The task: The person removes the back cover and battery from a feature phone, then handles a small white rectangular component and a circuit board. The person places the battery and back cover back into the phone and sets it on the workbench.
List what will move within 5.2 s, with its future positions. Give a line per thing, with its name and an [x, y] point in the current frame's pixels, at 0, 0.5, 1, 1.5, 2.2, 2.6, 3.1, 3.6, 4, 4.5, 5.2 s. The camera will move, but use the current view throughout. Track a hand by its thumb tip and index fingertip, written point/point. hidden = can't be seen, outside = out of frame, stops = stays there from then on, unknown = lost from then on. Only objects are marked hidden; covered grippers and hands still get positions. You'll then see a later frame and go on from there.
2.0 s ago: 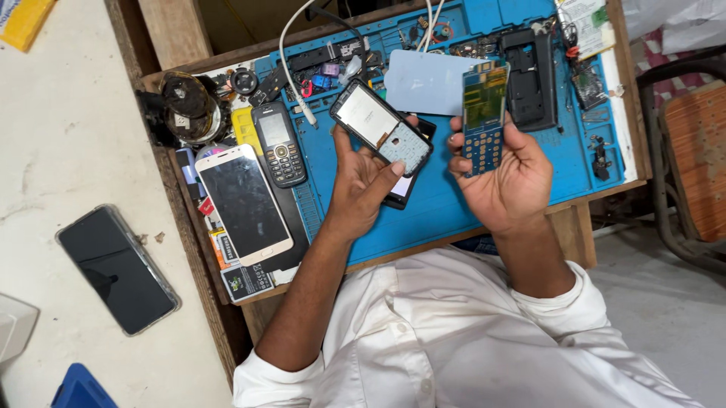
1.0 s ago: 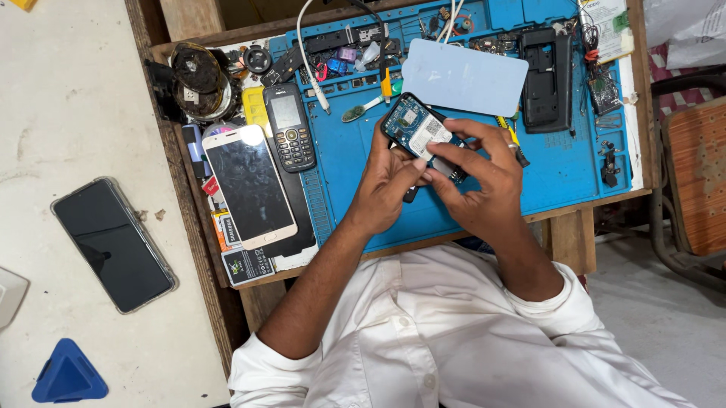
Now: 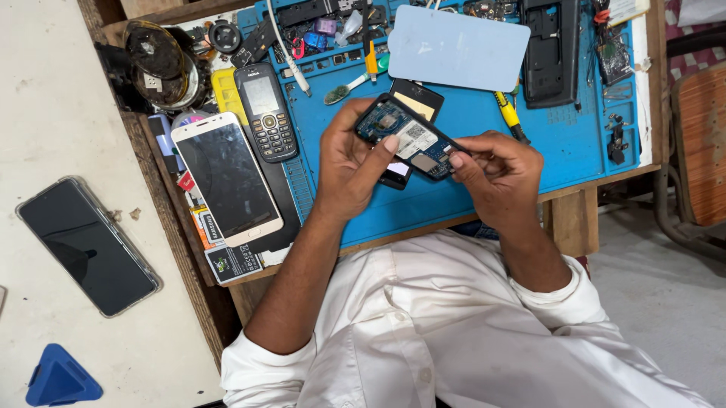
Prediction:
black feature phone: [411, 137] [416, 142] [427, 138] [436, 139] [443, 143] [437, 135] [439, 142] [421, 128] [394, 125] [356, 130] [401, 153]
blue circuit board: [412, 137] [416, 142] [425, 138] [434, 142] hidden hidden hidden [421, 128] [394, 125] [356, 130] [401, 151]
black phone rear housing frame: [548, 51] [548, 51] [548, 51] [548, 51] [548, 51] [548, 51] [548, 51] [548, 51] [548, 51] [548, 51] [478, 141]
left hand: [396, 134]/[395, 111] [398, 125]/[400, 110] [386, 121]/[389, 101] [416, 153]/[404, 120] [388, 124]/[403, 91] [396, 127]/[395, 86] [394, 127]/[402, 119] [407, 131]/[377, 62] [397, 122]/[348, 56] [356, 122]/[336, 58] [331, 124]/[385, 60]
right hand: [454, 155]/[453, 141] [450, 153]/[453, 138] [451, 153]/[460, 125] [456, 154]/[468, 144] [468, 146]/[481, 146] [500, 146]/[494, 119] [483, 144]/[478, 136] [430, 181]/[440, 166] [451, 166]/[475, 137] [522, 96]/[576, 52] [508, 153]/[536, 117]

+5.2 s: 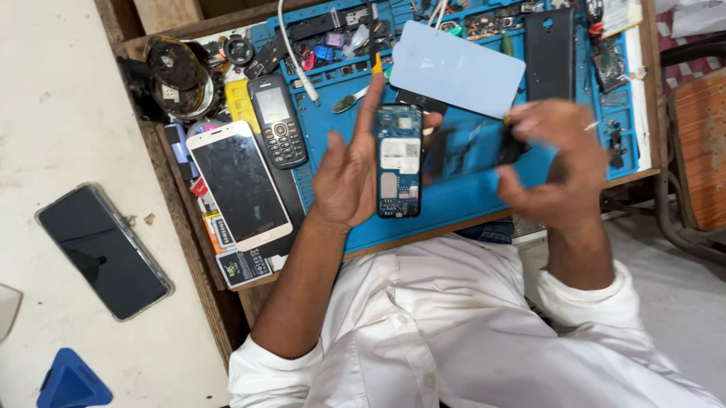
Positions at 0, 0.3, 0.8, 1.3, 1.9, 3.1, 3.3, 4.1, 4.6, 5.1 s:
black feature phone: [399, 161] [408, 173] [406, 161] [410, 165] [392, 152] [389, 155] [386, 156] [380, 135] [401, 107] [407, 111]
blue circuit board: [399, 159] [409, 169] [407, 156] [410, 162] [393, 149] [394, 159] [391, 161] [376, 139] [399, 106] [407, 110]
black phone rear housing frame: [474, 147] [419, 164] [415, 152] [410, 165] [389, 150] [387, 154] [384, 154] [378, 134] [399, 106] [405, 110]
left hand: [332, 135]/[383, 74] [418, 183]/[414, 99] [413, 170]/[402, 85] [415, 175]/[404, 89] [377, 123]/[385, 87] [383, 140]/[381, 118] [380, 140]/[377, 117] [342, 121]/[339, 91] [406, 138]/[412, 126] [408, 138]/[413, 133]
right hand: [503, 159]/[527, 123] [460, 162]/[431, 149] [428, 143]/[435, 111] [420, 147]/[416, 122] [422, 161]/[437, 106] [409, 168]/[417, 155] [407, 166]/[414, 154] [408, 171]/[410, 160] [441, 148]/[426, 145] [449, 143]/[442, 146]

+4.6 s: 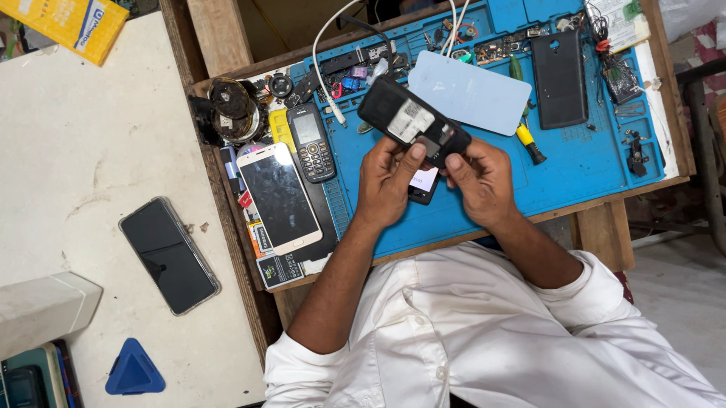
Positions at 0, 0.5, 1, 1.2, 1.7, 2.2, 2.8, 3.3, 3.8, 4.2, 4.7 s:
black feature phone: [414, 122] [419, 126] [418, 128] [424, 134] [468, 134] [460, 165] [445, 153] [441, 167] [433, 167] [434, 166] [443, 156]
blue circuit board: [412, 121] [419, 125] [419, 129] [426, 136] [466, 135] [458, 145] [448, 157] [438, 175] hidden hidden hidden
black phone rear housing frame: [414, 122] [419, 126] [418, 128] [424, 134] [468, 134] [460, 167] [446, 155] [441, 168] [433, 168] [434, 167] [443, 157]
left hand: [418, 149]/[426, 139] [419, 148]/[426, 145] [416, 147]/[427, 141] [422, 156]/[430, 148] [445, 176]/[438, 153] [439, 169]/[440, 152] [424, 158]/[420, 141] [450, 189]/[448, 160] [452, 179]/[444, 167] [445, 176]/[440, 157] [442, 168]/[447, 146]
right hand: [451, 157]/[439, 157] [459, 153]/[455, 157] [447, 162]/[459, 175] [451, 166]/[458, 168] [471, 148]/[472, 139] [463, 167]/[471, 148] [479, 154]/[486, 133] [480, 160]/[487, 133] [444, 170]/[453, 146] [429, 178]/[439, 148] [437, 157]/[447, 137]

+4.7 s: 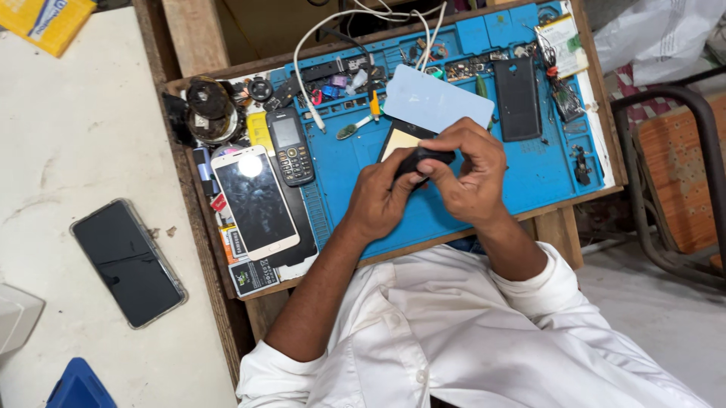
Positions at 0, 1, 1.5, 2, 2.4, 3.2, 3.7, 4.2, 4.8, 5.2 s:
black feature phone: [422, 161] [393, 171] [367, 138] [328, 152] [335, 155] [352, 158] [333, 157] [410, 205] [408, 213] [412, 213]
blue circuit board: hidden hidden [367, 138] [328, 152] [336, 153] [353, 159] [335, 155] [409, 208] [408, 217] [393, 196]
black phone rear housing frame: [422, 162] [393, 171] [367, 138] [328, 152] [335, 155] [352, 158] [333, 157] [410, 205] [408, 213] [412, 213]
black smartphone back cover: [517, 99] [517, 99] [526, 96] [523, 145] stops
light blue screen protector sheet: [438, 100] [438, 100] [438, 100] [437, 107] [553, 79] [513, 87] stops
green and white toothbrush: [369, 119] [369, 119] [369, 119] [369, 119] [369, 119] [369, 119] [369, 119] [354, 138] [341, 142] [344, 124]
left hand: [421, 172]/[424, 153] [385, 154]/[406, 138] [332, 156]/[353, 103] [300, 154]/[321, 103] [321, 146]/[346, 126] [372, 163]/[372, 127] [331, 160]/[347, 125] [400, 216]/[451, 196] [398, 221]/[446, 208] [401, 221]/[450, 208]
right hand: [417, 161]/[425, 143] [452, 150]/[468, 109] [516, 132]/[533, 110] [451, 157]/[465, 116] [551, 101]/[556, 90] [485, 164]/[507, 159] [453, 149]/[474, 133] [377, 138]/[366, 124] [356, 168]/[343, 167] [372, 153]/[363, 149]

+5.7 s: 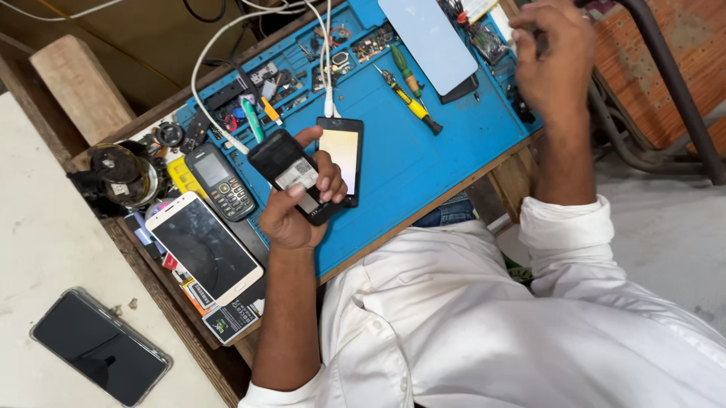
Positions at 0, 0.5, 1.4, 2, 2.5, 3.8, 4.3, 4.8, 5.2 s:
black feature phone: [297, 177] [305, 172] [302, 173] [300, 173] [297, 177] [305, 180] [331, 199] [339, 200] [349, 198]
blue circuit board: [297, 177] [306, 171] [303, 173] [301, 172] [298, 175] [306, 180] [332, 206] [338, 208] [347, 208]
black phone rear housing frame: [297, 177] [305, 172] [302, 173] [300, 173] [297, 177] [305, 180] [331, 199] [339, 200] [349, 198]
light blue screen protector sheet: [429, 36] [429, 36] [442, 24] [414, 10] hidden [427, 29] stops
white charging cable: [322, 62] [322, 62] [322, 62] [322, 62] [322, 62] [329, 85] [297, 3] [172, 56] [194, 64]
left hand: [300, 188]/[320, 127] [297, 182]/[324, 124] [296, 182]/[322, 122] [291, 184]/[319, 122] [286, 187]/[317, 124] [314, 193]/[330, 132] [329, 230]/[374, 160] [335, 235]/[387, 170] [351, 237]/[396, 175]
right hand: [518, 38]/[515, 28] [449, 102]/[471, 63] [440, 90]/[441, 83] [421, 56]/[424, 54] [373, 20]/[370, 15] [346, 56]/[323, 49] outside [218, 9]/outside [224, 91]/[209, 50]

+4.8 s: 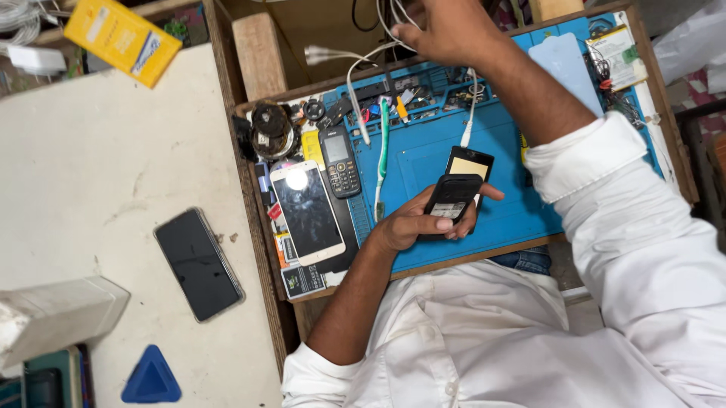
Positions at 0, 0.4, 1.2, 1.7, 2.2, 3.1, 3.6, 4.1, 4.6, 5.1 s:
black feature phone: [450, 203] [456, 206] [448, 201] [450, 208] [454, 226] [472, 246] [489, 257] [497, 258] [497, 257] [495, 253]
blue circuit board: [447, 210] [451, 214] [444, 209] [449, 213] [453, 231] hidden hidden hidden hidden hidden
black phone rear housing frame: [450, 203] [456, 206] [448, 201] [450, 208] [454, 226] [472, 246] [489, 257] [497, 258] [497, 257] [495, 253]
green and white toothbrush: [382, 159] [382, 159] [382, 159] [371, 94] [351, 160] [294, 162] stops
white charging cable: [338, 53] [351, 64] hidden hidden hidden hidden hidden hidden hidden hidden
white and gold smartphone: [307, 213] [307, 213] [307, 213] [307, 213] [307, 213] [307, 213] [304, 205] [300, 199] stops
left hand: [444, 229]/[498, 193] [453, 237]/[503, 201] [449, 231]/[496, 198] [447, 233]/[499, 212] [439, 236]/[484, 246] [469, 273]/[524, 253] [491, 289]/[545, 265] [495, 288]/[551, 264] [497, 288]/[534, 282] [494, 283]/[514, 283]
right hand: [396, 28]/outside [373, 90]/[372, 56] [401, 137]/[376, 130] [414, 119]/[415, 102] [380, 193]/[370, 149] [347, 225]/[325, 190] [339, 252]/[314, 207] [347, 259]/[336, 239] [334, 257]/[336, 239] [320, 250]/[325, 229]

